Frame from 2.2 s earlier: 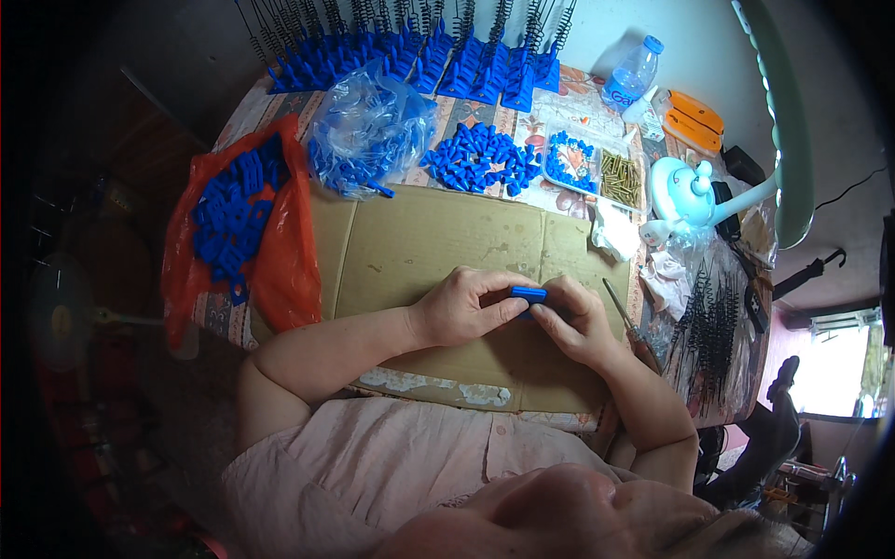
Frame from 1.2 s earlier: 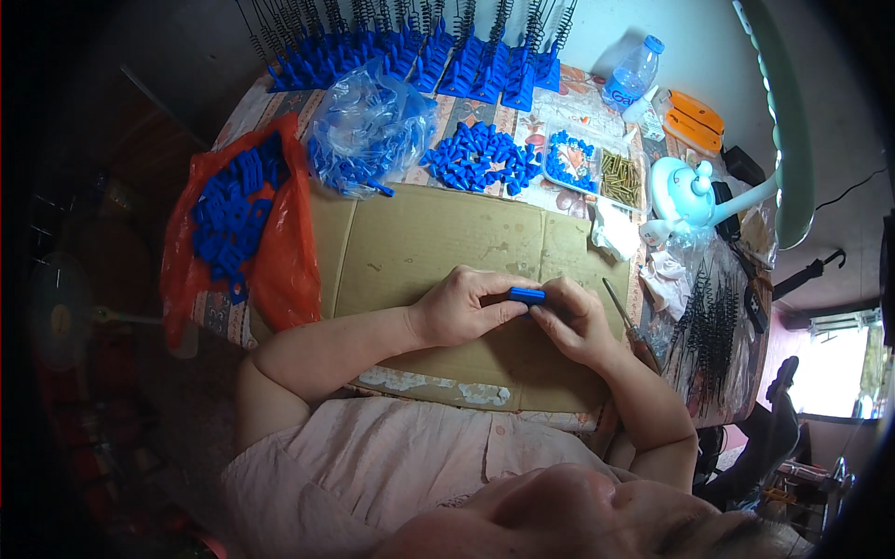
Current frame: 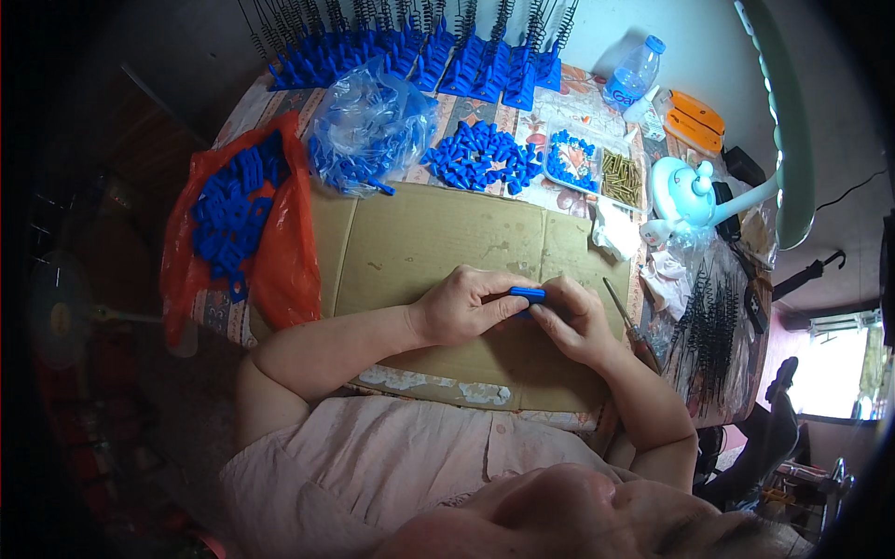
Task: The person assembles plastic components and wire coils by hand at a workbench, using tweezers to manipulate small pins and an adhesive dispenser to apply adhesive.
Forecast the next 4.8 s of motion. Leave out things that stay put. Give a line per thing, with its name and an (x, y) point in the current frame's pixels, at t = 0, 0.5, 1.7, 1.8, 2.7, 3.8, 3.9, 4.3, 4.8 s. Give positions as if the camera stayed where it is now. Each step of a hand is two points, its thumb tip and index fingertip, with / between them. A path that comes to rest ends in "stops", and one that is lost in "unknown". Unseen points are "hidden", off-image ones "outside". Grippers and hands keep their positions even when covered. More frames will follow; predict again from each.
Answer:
blue plastic base with round hole: (527, 296) (528, 297) (520, 290) (520, 290) (539, 279) (552, 273) (552, 273) (543, 274) (544, 275)
left hand: (520, 305)/(537, 291) (521, 304)/(537, 291) (520, 288)/(532, 287) (520, 288)/(532, 289) (539, 275)/(553, 271) (533, 244)/(557, 265) (536, 244)/(558, 268) (543, 257)/(555, 272) (542, 265)/(554, 269)
right hand: (533, 310)/(540, 301) (535, 308)/(539, 300) (531, 288)/(533, 292) (531, 287)/(533, 291) (553, 275)/(545, 281) (572, 259)/(559, 273) (572, 260)/(559, 273) (561, 268)/(555, 279) (553, 277)/(551, 279)

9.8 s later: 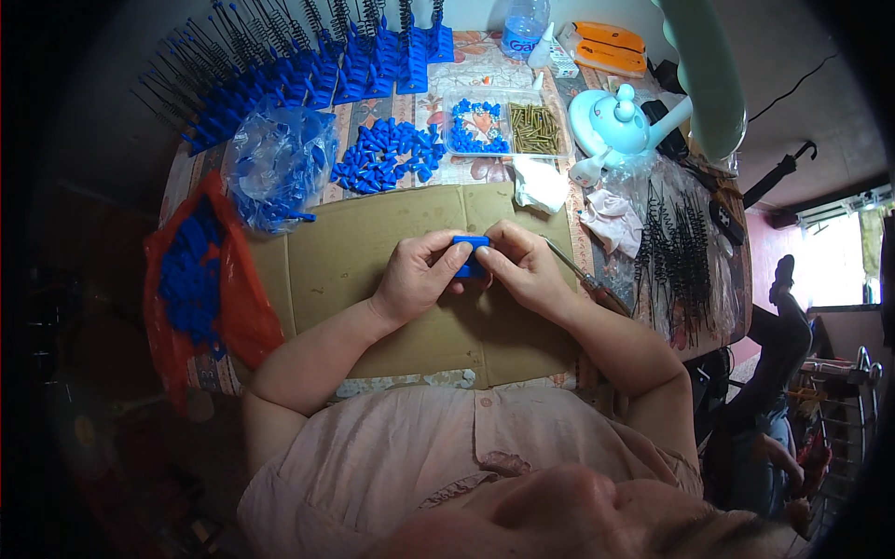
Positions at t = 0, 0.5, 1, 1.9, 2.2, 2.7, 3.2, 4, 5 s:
right hand: (479, 253)/(479, 254) (479, 253)/(482, 256) (479, 253)/(482, 255) (480, 251)/(485, 249) (480, 251)/(483, 249) (481, 251)/(483, 249) (482, 248)/(485, 246) (485, 244)/(485, 248) (487, 237)/(484, 247)

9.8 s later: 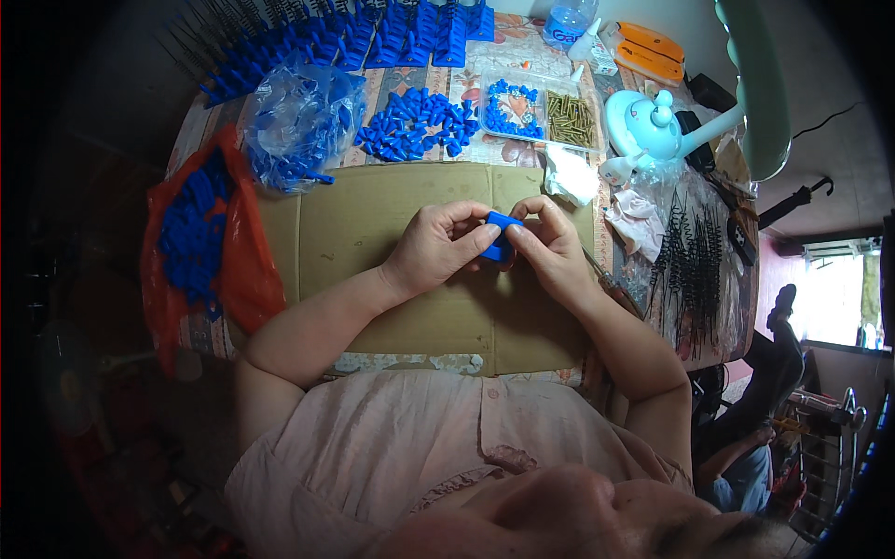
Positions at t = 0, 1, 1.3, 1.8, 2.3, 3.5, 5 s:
blue plastic base with round hole: (501, 235) (511, 214) (510, 215) (503, 215) (492, 217) (501, 224) (498, 227)
left hand: (492, 229)/(503, 221) (493, 224)/(501, 211) (497, 230)/(503, 216) (493, 225)/(500, 208) (481, 210)/(490, 197) (489, 227)/(492, 215) (489, 229)/(491, 219)
right hand: (511, 228)/(513, 220) (533, 208)/(530, 208) (531, 208)/(527, 211) (524, 214)/(524, 214) (514, 224)/(513, 220) stops

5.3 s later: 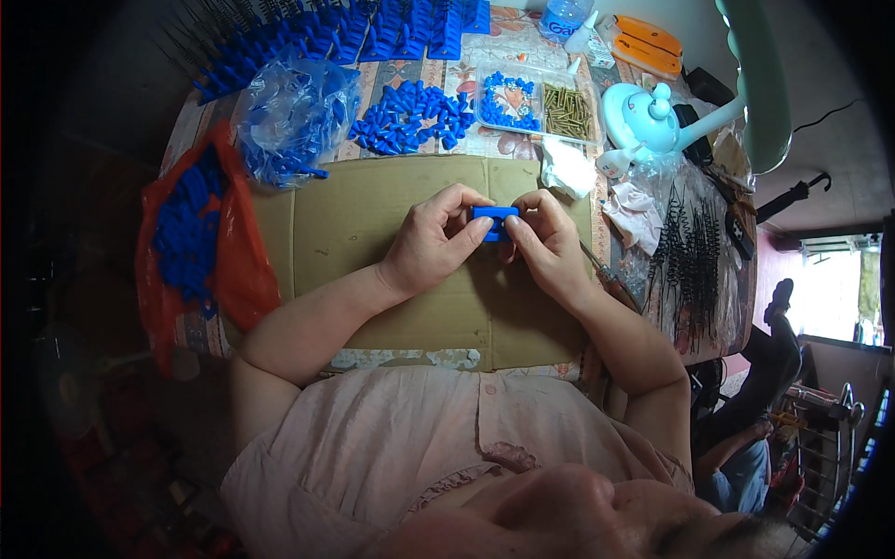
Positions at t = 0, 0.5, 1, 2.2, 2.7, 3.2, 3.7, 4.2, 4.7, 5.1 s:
blue plastic base with round hole: (495, 222) (492, 226) (496, 222) (490, 204) (461, 193) (456, 187) (462, 186) stops
left hand: (484, 224)/(486, 214) (479, 228)/(485, 214) (483, 227)/(487, 214) (472, 195)/(490, 187) (449, 184)/(478, 192) (445, 177)/(474, 181) (457, 185)/(482, 180) (446, 167)/(483, 171) (442, 161)/(485, 174) (440, 164)/(480, 178)
right hand: (509, 220)/(512, 216) (507, 224)/(510, 215) (510, 221)/(515, 218) (520, 254)/(522, 226) (550, 298)/(550, 285) (568, 301)/(570, 292) (659, 267)/(662, 256) (593, 232)/(594, 212) (562, 124)/(563, 125) (563, 111)/(561, 108)

